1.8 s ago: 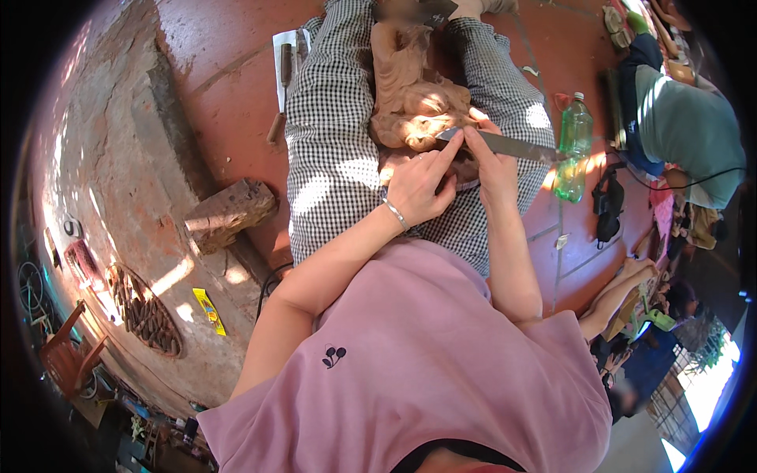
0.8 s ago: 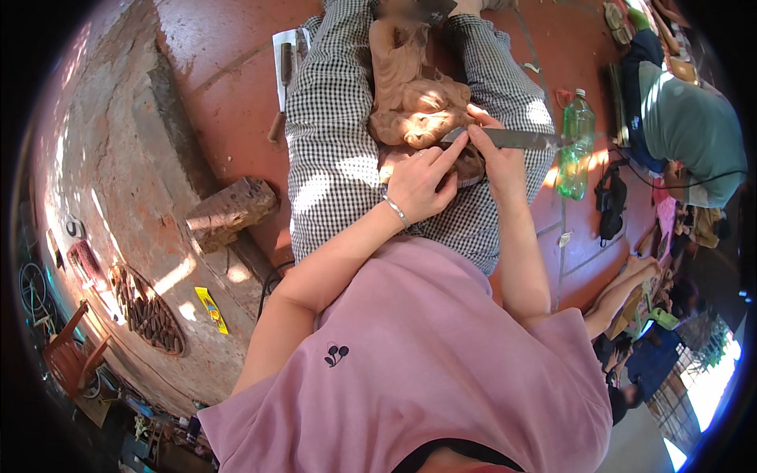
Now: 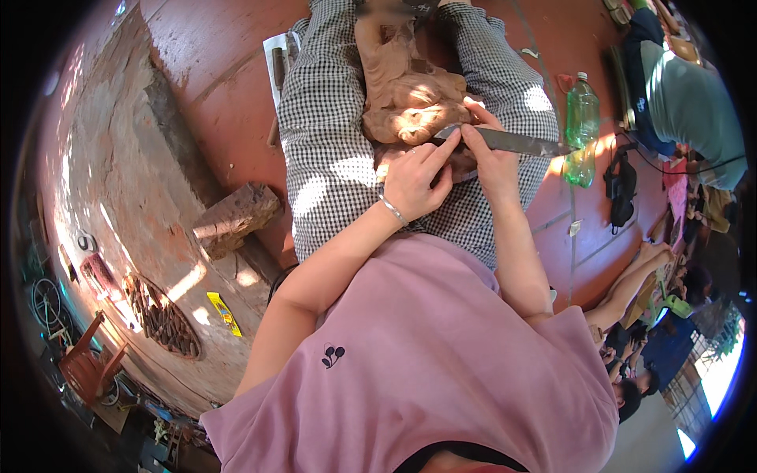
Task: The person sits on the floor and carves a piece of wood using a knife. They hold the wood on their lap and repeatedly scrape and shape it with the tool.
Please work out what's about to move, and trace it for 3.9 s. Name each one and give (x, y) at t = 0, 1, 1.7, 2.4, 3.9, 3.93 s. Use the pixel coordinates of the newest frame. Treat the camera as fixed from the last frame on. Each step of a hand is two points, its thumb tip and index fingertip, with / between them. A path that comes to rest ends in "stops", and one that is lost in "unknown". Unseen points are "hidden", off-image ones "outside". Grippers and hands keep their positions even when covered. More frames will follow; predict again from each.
long flat steel carving knife: (504, 141) (535, 165) (519, 163) hidden hidden hidden
left hand: (446, 168)/(459, 128) (423, 158)/(437, 127) (423, 163)/(441, 145) (431, 182)/(439, 168) (424, 183)/(432, 172) (424, 182)/(432, 171)
right hand: (464, 127)/(459, 123) (505, 132)/(508, 127) (487, 138)/(485, 138) (440, 147)/(447, 146) (416, 144)/(423, 143) (421, 142)/(427, 140)

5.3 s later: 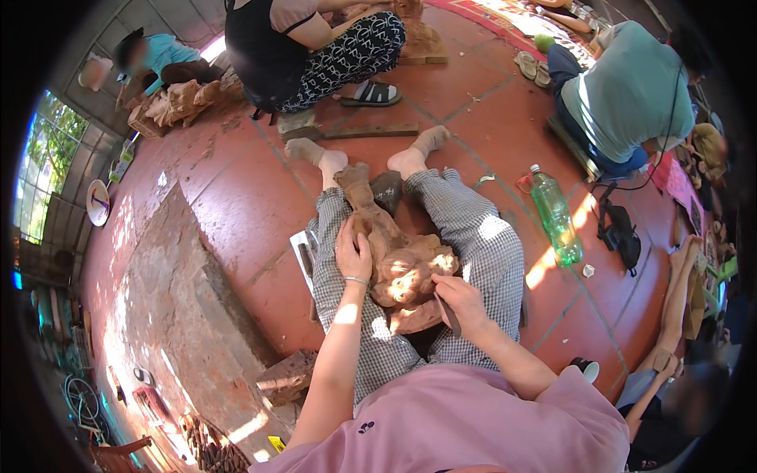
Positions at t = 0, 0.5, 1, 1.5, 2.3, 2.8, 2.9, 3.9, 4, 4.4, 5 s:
long flat steel carving knife: (448, 313) (431, 322) hidden hidden hidden hidden hidden (448, 282) (447, 288) (467, 274) (477, 239)
carved wooden statue: (396, 254) (400, 257) (398, 255) (395, 254) (389, 256) (387, 259) (387, 259) (384, 259) (380, 259) (344, 306) (351, 328)
right hand: (438, 305)/(435, 295) (436, 306)/(430, 296) (432, 297)/(434, 291) (424, 294)/(429, 293) (421, 292)/(429, 288) (425, 285)/(436, 276) (428, 288)/(437, 281) (433, 288)/(438, 284) (431, 290)/(437, 285) (441, 283)/(445, 274) (448, 252)/(451, 244)

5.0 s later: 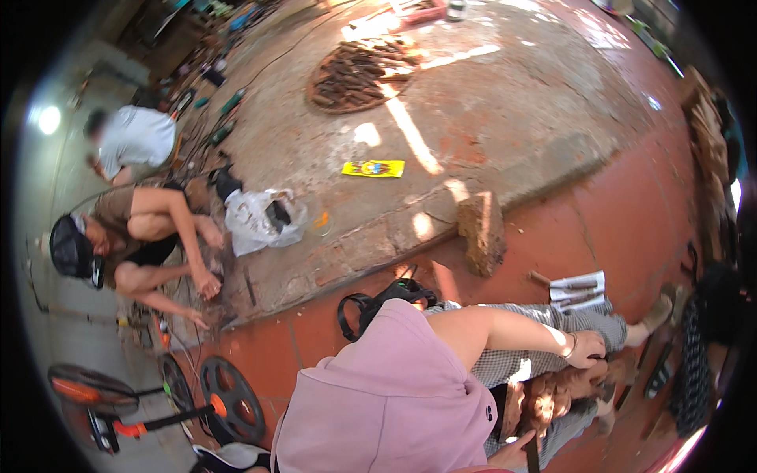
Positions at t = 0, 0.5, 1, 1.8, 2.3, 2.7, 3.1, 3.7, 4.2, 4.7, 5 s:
long flat steel carving knife: (531, 454) hidden hidden hidden hidden hidden (530, 460) (487, 465) (497, 446) (512, 455) (521, 459)
left hand: (588, 363)/(598, 355) (574, 335)/(568, 322) (575, 333)/(568, 323) (573, 335)/(569, 324) (572, 333)/(570, 324) (575, 332)/(569, 322) (555, 332)/(560, 330) (548, 371)/(567, 364) (548, 372)/(558, 363) (547, 376)/(558, 365) (546, 378)/(558, 366)
right hand: (535, 429)/(538, 431) (571, 372)/(576, 371) (577, 364)/(583, 363) (578, 361)/(584, 360) (578, 367)/(584, 365) (573, 369)/(579, 368) (537, 429)/(541, 429) (513, 431)/(514, 435) (517, 421)/(520, 426) (525, 422)/(526, 427) (527, 424)/(527, 431)

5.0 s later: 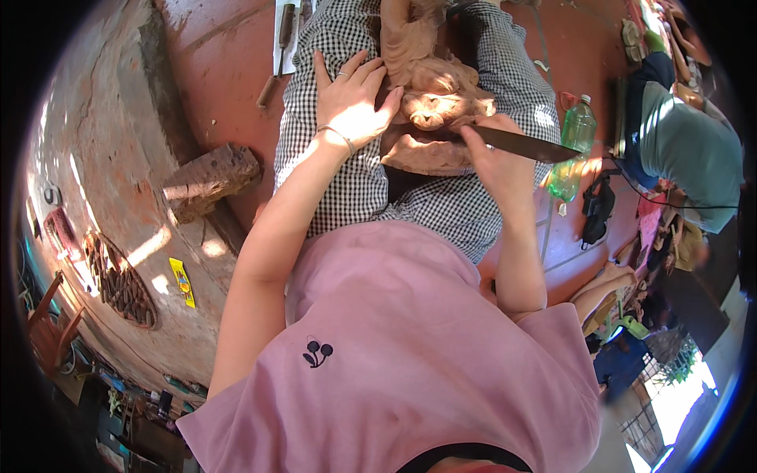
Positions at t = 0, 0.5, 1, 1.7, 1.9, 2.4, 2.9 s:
long flat steel carving knife: (523, 145) (520, 131) (525, 153) (533, 132) (528, 135) (528, 135) (520, 152)
right hand: (463, 129)/(476, 126) (466, 125)/(480, 122) (471, 129)/(475, 134) (479, 122)/(472, 123) (470, 124)/(471, 126) stops

